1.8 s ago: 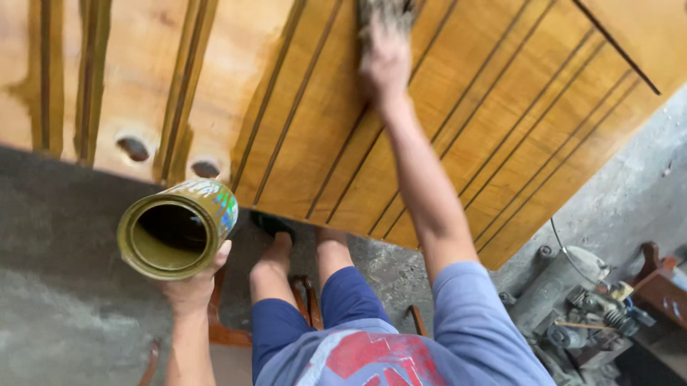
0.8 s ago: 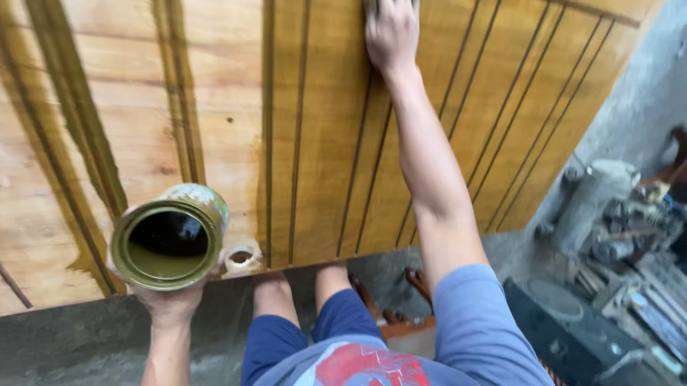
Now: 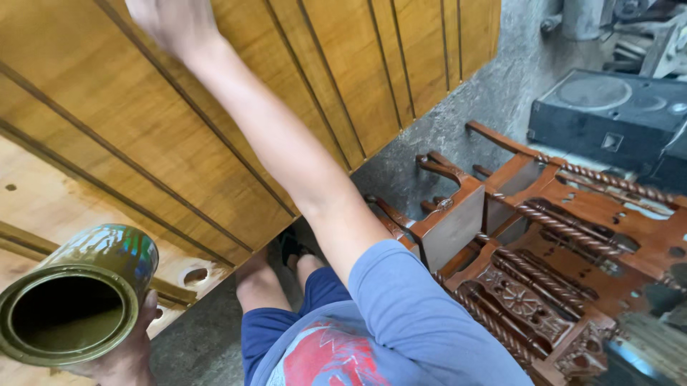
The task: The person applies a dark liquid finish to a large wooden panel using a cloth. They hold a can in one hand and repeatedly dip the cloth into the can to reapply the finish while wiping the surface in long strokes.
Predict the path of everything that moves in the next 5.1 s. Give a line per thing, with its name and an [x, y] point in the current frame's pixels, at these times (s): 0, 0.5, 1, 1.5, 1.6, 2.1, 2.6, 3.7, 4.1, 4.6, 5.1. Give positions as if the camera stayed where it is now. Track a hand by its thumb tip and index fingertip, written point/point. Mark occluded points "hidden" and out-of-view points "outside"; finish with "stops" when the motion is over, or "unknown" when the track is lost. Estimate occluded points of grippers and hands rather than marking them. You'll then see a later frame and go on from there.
open tin can of wood stain: [82, 297] [178, 309] [248, 335] [263, 293] [283, 270] [367, 183] [374, 193] [354, 153] [365, 106] [373, 158] [400, 195]
stained brown cloth rag: hidden [312, 210] [396, 153] [330, 168] [369, 138] [414, 90] [492, 42] [425, 24] [440, 64] outside [493, 54]
left hand: [152, 299]/[99, 291] [228, 306]/[172, 302] [281, 335]/[230, 331] [301, 295]/[243, 282] [317, 278]/[265, 265] [394, 204]/[360, 186] [398, 207]/[370, 192] [386, 171]/[352, 150] [397, 134]/[370, 103] [403, 169]/[356, 159] [428, 197]/[379, 200]

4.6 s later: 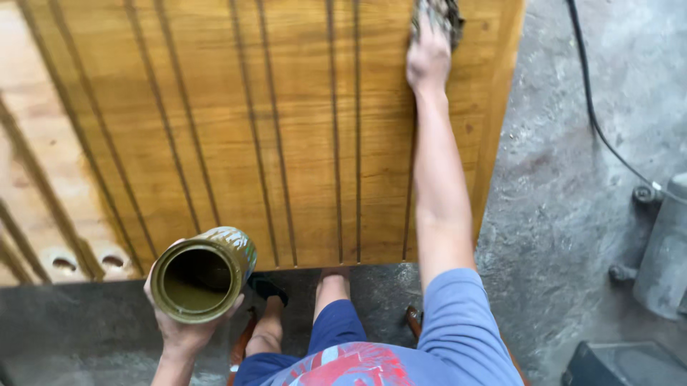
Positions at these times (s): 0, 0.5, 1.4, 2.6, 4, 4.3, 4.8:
open tin can of wood stain: [203, 273] [181, 326] [236, 226] outside outside outside outside
stained brown cloth rag: [438, 21] [463, 243] outside outside [285, 317] [225, 342] outside
left hand: [239, 301]/[171, 265] [223, 347]/[148, 318] [273, 256]/[227, 215] [49, 270]/[11, 254] outside outside outside
right hand: [415, 41]/[416, 14] [494, 248]/[480, 229] outside [32, 2]/outside [296, 317]/[292, 302] [224, 351]/[234, 337] outside

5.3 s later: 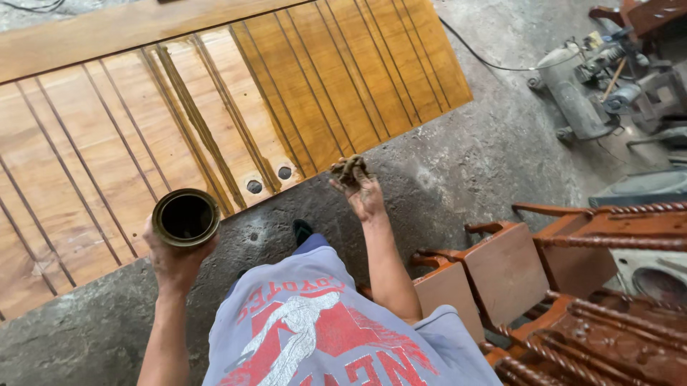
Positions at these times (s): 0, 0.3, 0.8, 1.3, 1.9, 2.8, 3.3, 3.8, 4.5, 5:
open tin can of wood stain: [187, 219] [210, 203] [224, 194] [210, 193] [200, 182] [214, 194] [208, 191] stops
stained brown cloth rag: [348, 172] [309, 161] [233, 186] [231, 190] [256, 167] [281, 134] [281, 137] [268, 122] [289, 165] [285, 177]
left hand: [218, 238]/[158, 213] [231, 227]/[179, 195] [240, 216]/[197, 179] [222, 216]/[183, 174] [216, 203]/[169, 167] [237, 202]/[193, 191] [232, 198]/[187, 187] stops
right hand: [358, 171]/[353, 163] [300, 165]/[297, 157] [240, 194]/[234, 192] [237, 191]/[233, 189] [260, 172]/[254, 161] [272, 153]/[269, 138] [282, 146]/[286, 141] [260, 140]/[260, 119] [280, 185]/[280, 163] [274, 193]/[274, 175]

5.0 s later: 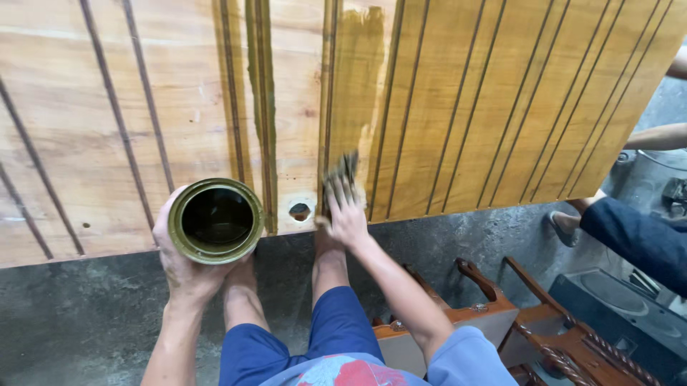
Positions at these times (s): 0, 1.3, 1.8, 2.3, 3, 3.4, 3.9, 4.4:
open tin can of wood stain: [216, 222] [205, 216] [197, 243] [170, 266] [136, 359] [162, 373] [189, 368] [223, 356]
stained brown cloth rag: [343, 179] [274, 31] [257, 15] [252, 72] [247, 229] [251, 224] [283, 212] [347, 216]
left hand: [254, 240]/[169, 198] [257, 233]/[157, 208] [250, 250]/[143, 242] [227, 269]/[112, 272] [184, 365]/[110, 341] [209, 369]/[121, 361] [237, 367]/[157, 365] [267, 362]/[190, 360]
right hand: [313, 197]/[328, 161] [272, 94]/[269, 42] [245, 71]/[244, 16] [231, 142]/[242, 92] [229, 266]/[239, 222] [256, 238]/[248, 221] [301, 244]/[288, 233] [339, 233]/[328, 223]

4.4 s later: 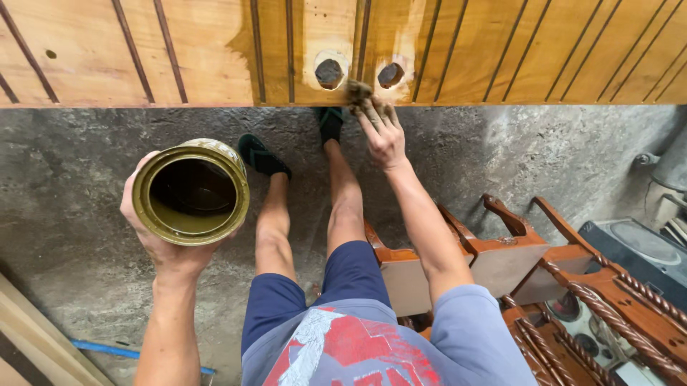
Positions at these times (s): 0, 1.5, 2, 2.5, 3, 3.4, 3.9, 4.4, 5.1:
open tin can of wood stain: [191, 192] [317, 153] [336, 105] [320, 57] outside outside outside outside outside
stained brown cloth rag: [362, 96] [437, 36] outside outside outside outside outside outside [358, 20]
left hand: [251, 219]/[142, 177] [346, 177]/[288, 129] [375, 140]/[306, 80] [368, 102]/[274, 25] [356, 15]/outside outside outside outside [287, 2]/outside
right hand: [351, 120]/[339, 104] [431, 72]/[425, 41] [442, 6]/outside outside unknown

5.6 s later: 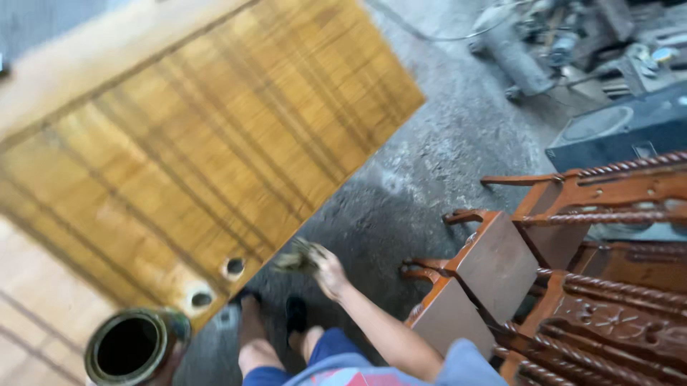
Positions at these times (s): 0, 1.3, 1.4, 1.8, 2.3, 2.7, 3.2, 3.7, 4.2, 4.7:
open tin can of wood stain: [136, 345] [450, 64] [452, 50] [461, 1] outside outside outside outside outside outside
stained brown cloth rag: [297, 256] [520, 240] [529, 219] [574, 104] [521, 52] outside outside stops
left hand: [173, 343]/[140, 325] [462, 83]/[444, 47] [464, 73]/[446, 40] [473, 22]/outside outside outside outside outside outside outside
right hand: [308, 253]/[296, 246] [529, 227]/[529, 226] [539, 207]/[539, 207] [577, 102]/[577, 99] [524, 50]/[518, 50] outside outside outside outside outside

